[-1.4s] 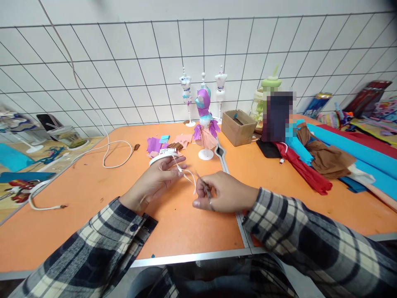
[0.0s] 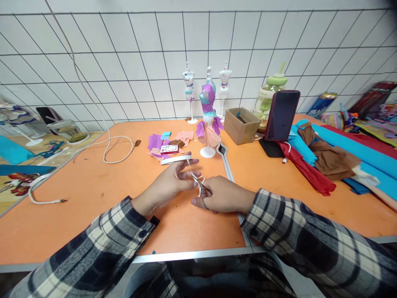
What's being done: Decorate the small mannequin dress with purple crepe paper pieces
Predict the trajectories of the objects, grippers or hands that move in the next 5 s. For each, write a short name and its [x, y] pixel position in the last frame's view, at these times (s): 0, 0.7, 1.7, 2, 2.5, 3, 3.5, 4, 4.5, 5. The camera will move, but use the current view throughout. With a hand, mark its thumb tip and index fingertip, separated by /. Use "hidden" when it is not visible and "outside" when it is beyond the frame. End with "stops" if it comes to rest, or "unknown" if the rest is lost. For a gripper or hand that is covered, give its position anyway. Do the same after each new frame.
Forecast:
white double-sided tape roll: [176, 159] [177, 159] [174, 150] [163, 142] [178, 152] [178, 154] [170, 150] [168, 151] [173, 152] [176, 152]
small metal scissors: [203, 190] [203, 191] [210, 188] [216, 170] [211, 168] [212, 168] [226, 158] [205, 188] stops
left hand: [200, 183]/[196, 161] [200, 184]/[199, 159] [180, 150]/[181, 157] [165, 141]/[168, 147] [187, 155]/[185, 155] [198, 174]/[188, 158] [192, 173]/[184, 156] [195, 176]/[186, 155] [198, 176]/[191, 152] [200, 180]/[195, 154]
right hand: [193, 204]/[208, 204] [191, 205]/[209, 207] [188, 185]/[206, 202] [201, 174]/[210, 179] [198, 179]/[196, 171] [195, 181]/[198, 172] [212, 160]/[212, 152] [204, 203]/[209, 203] [200, 201]/[206, 203] [196, 198]/[203, 199]

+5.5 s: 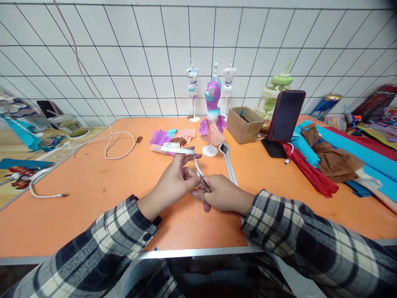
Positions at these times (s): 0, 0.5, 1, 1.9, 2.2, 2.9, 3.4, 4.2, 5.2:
white double-sided tape roll: [177, 150] [174, 145] [161, 141] [186, 158] [183, 156] [177, 150] stops
small metal scissors: [204, 185] [207, 183] [224, 183] [216, 166] [218, 162] [208, 187] [207, 186] [205, 180] [204, 178]
left hand: [203, 178]/[198, 152] [197, 161]/[194, 150] [173, 140]/[177, 143] [202, 174]/[199, 165] [198, 166]/[194, 157] [199, 172]/[192, 152] [202, 175]/[195, 153] [205, 178]/[199, 150] [206, 175]/[198, 150]
right hand: [193, 194]/[202, 199] [194, 195]/[206, 195] [210, 202]/[216, 212] [202, 176]/[202, 176] [204, 170]/[202, 162] [192, 204]/[201, 210] [192, 199]/[200, 204] [193, 190]/[205, 194] [196, 189]/[203, 196]

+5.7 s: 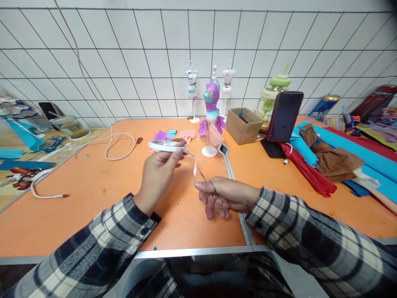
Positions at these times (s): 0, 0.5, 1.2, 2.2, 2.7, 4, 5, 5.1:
white double-sided tape roll: [166, 146] [175, 149] [180, 158] [172, 156] [174, 156] [178, 157] [183, 151] [185, 152]
small metal scissors: [208, 184] [224, 165] [213, 168] [206, 187] [205, 187] [203, 181] [213, 165] [213, 166]
left hand: [182, 149]/[186, 150] [188, 153]/[191, 154] [204, 180]/[198, 155] [197, 177]/[194, 155] [201, 177]/[193, 145] [204, 177]/[199, 149] [193, 155]/[194, 160] [194, 157]/[196, 161]
right hand: [191, 185]/[203, 202] [205, 167]/[207, 159] [199, 179]/[197, 175] [197, 204]/[205, 206] [197, 203]/[207, 206] [194, 191]/[194, 189] [201, 174]/[200, 168] [202, 175]/[202, 174]

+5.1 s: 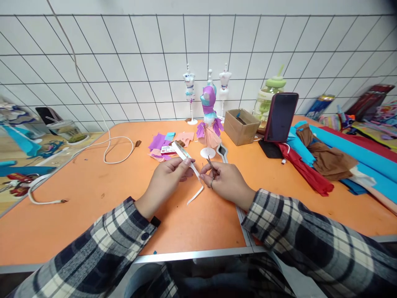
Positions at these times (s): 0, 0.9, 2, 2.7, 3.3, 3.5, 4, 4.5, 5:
white double-sided tape roll: [183, 154] [175, 152] [165, 154] [176, 155] [133, 158] [131, 159] [124, 167] stops
small metal scissors: [212, 167] [228, 161] [225, 163] [214, 164] [213, 166] [214, 167] [212, 163] [210, 165] [215, 163]
left hand: [192, 159]/[195, 163] [197, 170]/[191, 154] [174, 152]/[178, 154] [179, 152]/[181, 149] [145, 159]/[141, 166] [140, 158]/[136, 164] [215, 175]/[203, 185] [213, 175]/[208, 185] [209, 179]/[210, 178]
right hand: [201, 177]/[201, 175] [204, 168]/[205, 163] [209, 179]/[217, 161] [205, 178]/[205, 164] [205, 179]/[205, 163] [206, 180]/[204, 164] [210, 174]/[209, 149] [213, 175]/[206, 160] [213, 173]/[208, 157]

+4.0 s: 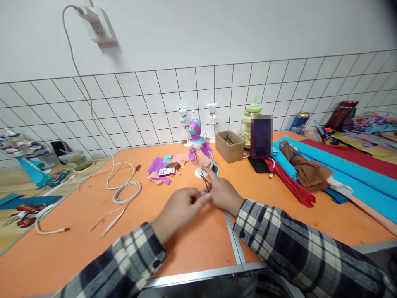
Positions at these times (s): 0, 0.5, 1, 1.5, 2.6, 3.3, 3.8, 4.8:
small metal scissors: [205, 182] [204, 184] [208, 182] [212, 183] [216, 182] [200, 184] [195, 194] [197, 194]
left hand: [206, 194]/[197, 205] [206, 194]/[202, 204] [202, 198]/[203, 197] [202, 195]/[202, 197] [202, 192]/[202, 193] [203, 193]/[206, 188] [200, 190]/[199, 198] [192, 184]/[193, 190]
right hand: [203, 193]/[202, 169] [207, 194]/[200, 179] [206, 192]/[201, 177] [198, 182]/[205, 180] [203, 182]/[210, 178] [198, 205]/[195, 170] [191, 216]/[193, 177] [194, 200]/[189, 184]

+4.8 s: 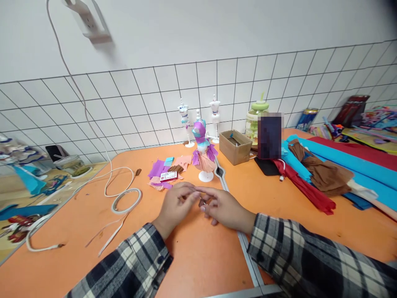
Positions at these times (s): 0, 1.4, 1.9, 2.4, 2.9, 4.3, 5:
small metal scissors: [203, 201] [207, 191] [209, 188] [216, 181] [224, 178] [201, 223] [201, 218]
folded purple crepe paper: [157, 169] [198, 205] [191, 197] [192, 190] [186, 190] [184, 193] [183, 193]
left hand: [198, 191]/[199, 197] [192, 202]/[197, 179] [199, 193]/[200, 184] [192, 194]/[195, 189] [182, 192]/[179, 199] [192, 204]/[186, 204] [190, 199]/[185, 200]
right hand: [201, 209]/[195, 190] [203, 200]/[203, 195] [201, 195]/[206, 192] [207, 187]/[213, 185] [211, 184]/[217, 184] [192, 232]/[195, 236] [193, 227]/[201, 236]

